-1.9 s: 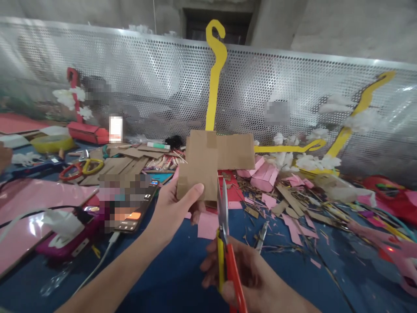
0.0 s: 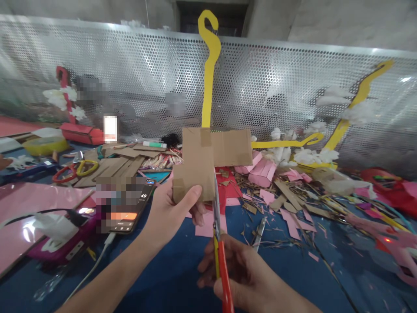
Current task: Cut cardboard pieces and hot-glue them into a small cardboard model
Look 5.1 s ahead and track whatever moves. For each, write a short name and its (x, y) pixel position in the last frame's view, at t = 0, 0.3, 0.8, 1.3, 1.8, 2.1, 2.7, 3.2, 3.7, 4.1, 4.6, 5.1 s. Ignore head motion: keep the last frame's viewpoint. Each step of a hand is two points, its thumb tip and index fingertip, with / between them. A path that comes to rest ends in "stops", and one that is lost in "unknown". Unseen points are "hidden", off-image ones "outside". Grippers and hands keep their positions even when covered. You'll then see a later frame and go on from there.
red and yellow scissors: (219, 242) (219, 240) (219, 242) (219, 242) (217, 241) (220, 242) (224, 235) (223, 234) stops
flat notched cardboard piece: (197, 168) (197, 169) (197, 169) (197, 169) (195, 168) (195, 168) (205, 178) stops
left hand: (201, 187)/(197, 201) (201, 186)/(199, 203) (202, 187)/(199, 203) (202, 188)/(199, 204) (199, 186)/(195, 202) (202, 188)/(199, 208) (212, 195)/(209, 218) (211, 195)/(207, 217) (211, 195)/(207, 216) (212, 196)/(208, 218) (212, 195)/(208, 219) (212, 195)/(206, 216)
right hand: (215, 291)/(211, 260) (215, 298)/(210, 260) (214, 294)/(209, 259) (213, 288)/(208, 260) (211, 308)/(206, 249) (215, 312)/(208, 255) (221, 297)/(209, 250) (221, 294)/(209, 247) (219, 295)/(209, 251) (217, 291)/(209, 252) (216, 295)/(209, 252) (213, 290)/(209, 253)

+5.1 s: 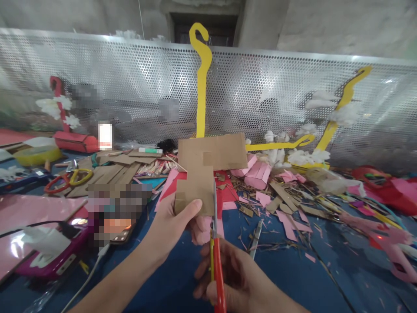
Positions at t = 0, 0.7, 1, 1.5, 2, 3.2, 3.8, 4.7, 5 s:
red and yellow scissors: (216, 239) (215, 239) (214, 233) (224, 225) (225, 231) (223, 233) (223, 235) (224, 237) (225, 234)
flat notched cardboard piece: (199, 186) (198, 186) (196, 184) (204, 195) (207, 200) (207, 201) (207, 201) (208, 203) (207, 200)
left hand: (206, 201)/(201, 221) (206, 200)/(201, 220) (202, 194)/(200, 210) (211, 206)/(213, 220) (212, 211)/(214, 228) (213, 211)/(214, 227) (213, 212)/(213, 229) (216, 214)/(215, 230) (209, 200)/(209, 215)
right hand: (208, 299)/(206, 259) (208, 288)/(208, 262) (205, 278)/(205, 259) (223, 272)/(211, 238) (223, 284)/(207, 249) (218, 285)/(207, 256) (219, 287)/(206, 257) (220, 288)/(207, 261) (216, 272)/(208, 255)

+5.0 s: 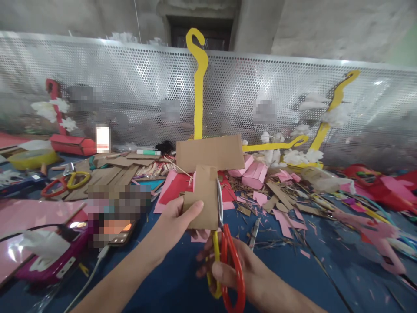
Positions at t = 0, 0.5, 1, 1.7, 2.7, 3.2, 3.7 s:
red and yellow scissors: (223, 232) (226, 223) (230, 223) (229, 224) (234, 231) (246, 203) (254, 195)
flat notched cardboard piece: (205, 200) (208, 207) (210, 211) (210, 210) (211, 212) (204, 194) (202, 192)
left hand: (207, 200)/(207, 214) (211, 211)/(211, 220) (214, 215)/(214, 227) (214, 215)/(214, 227) (213, 215)/(215, 230) (205, 202)/(207, 200) (205, 201)/(204, 199)
right hand: (214, 268)/(206, 253) (229, 244)/(212, 229) (229, 246)/(209, 238) (224, 248)/(208, 235) (222, 252)/(207, 245) (236, 216)/(234, 212) (248, 204)/(249, 200)

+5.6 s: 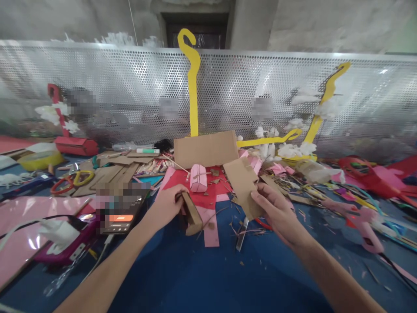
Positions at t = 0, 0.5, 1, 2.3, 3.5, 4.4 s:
flat notched cardboard piece: (245, 187) (243, 192) (227, 207) (223, 208) (222, 208) (227, 206)
small cardboard box model: (191, 213) (198, 189) (206, 214) (205, 214) (205, 214) (201, 199)
left hand: (183, 198)/(189, 196) (197, 200)/(198, 194) (202, 215)/(218, 201) (219, 222)/(218, 199) (220, 221)/(218, 199) (207, 199)/(208, 187)
right hand: (252, 191)/(249, 190) (248, 194)/(246, 192) (233, 209)/(234, 212) (226, 215)/(218, 209) (226, 213)/(218, 207) (248, 197)/(248, 184)

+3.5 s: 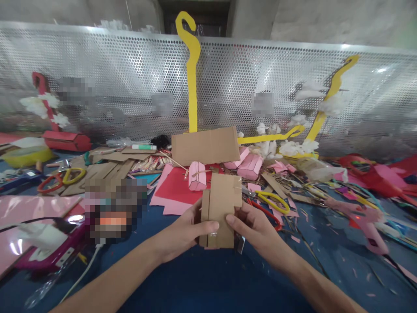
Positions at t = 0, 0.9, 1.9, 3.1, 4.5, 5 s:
flat notched cardboard piece: (223, 210) (229, 207) (228, 198) (204, 231) (198, 228) (196, 229)
small cardboard box model: (205, 216) (201, 200) (195, 197) hidden (209, 204) (210, 204)
left hand: (222, 225)/(219, 199) (208, 200)/(208, 186) (199, 191)/(200, 183) unknown
right hand: (228, 216)/(218, 208) (252, 198)/(251, 184) (245, 203)/(248, 203) (218, 237)/(222, 240) (211, 240)/(217, 251) (212, 238)/(216, 251)

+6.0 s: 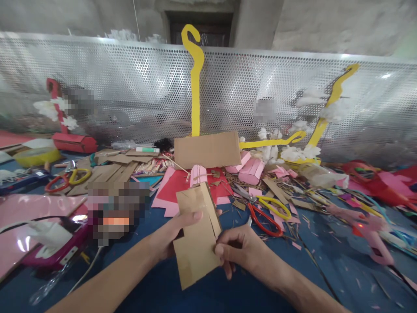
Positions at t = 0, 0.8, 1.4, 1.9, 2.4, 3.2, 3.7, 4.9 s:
red and yellow scissors: (254, 203) (254, 203) (254, 203) (256, 202) (269, 189) (254, 215) (249, 222) (241, 214)
flat notched cardboard piece: (197, 237) (196, 236) (191, 228) (186, 223) (183, 220) (183, 222) (188, 231) (211, 218)
small cardboard box model: (211, 210) (211, 207) (205, 203) (200, 197) (196, 195) (197, 194) (202, 198) (184, 187)
left hand: (200, 212)/(215, 217) (197, 216)/(215, 219) (193, 207)/(209, 209) (184, 199)/(203, 199) (179, 195)/(198, 196) (180, 193)/(198, 195) (188, 198)/(208, 204) (200, 194)/(200, 193)
right hand: (212, 250)/(221, 265) (213, 246)/(222, 263) (236, 213)/(234, 222) (269, 217)/(263, 207) (277, 200)/(277, 191) (260, 210)/(262, 200) (259, 210)/(260, 208) (227, 229)/(238, 235)

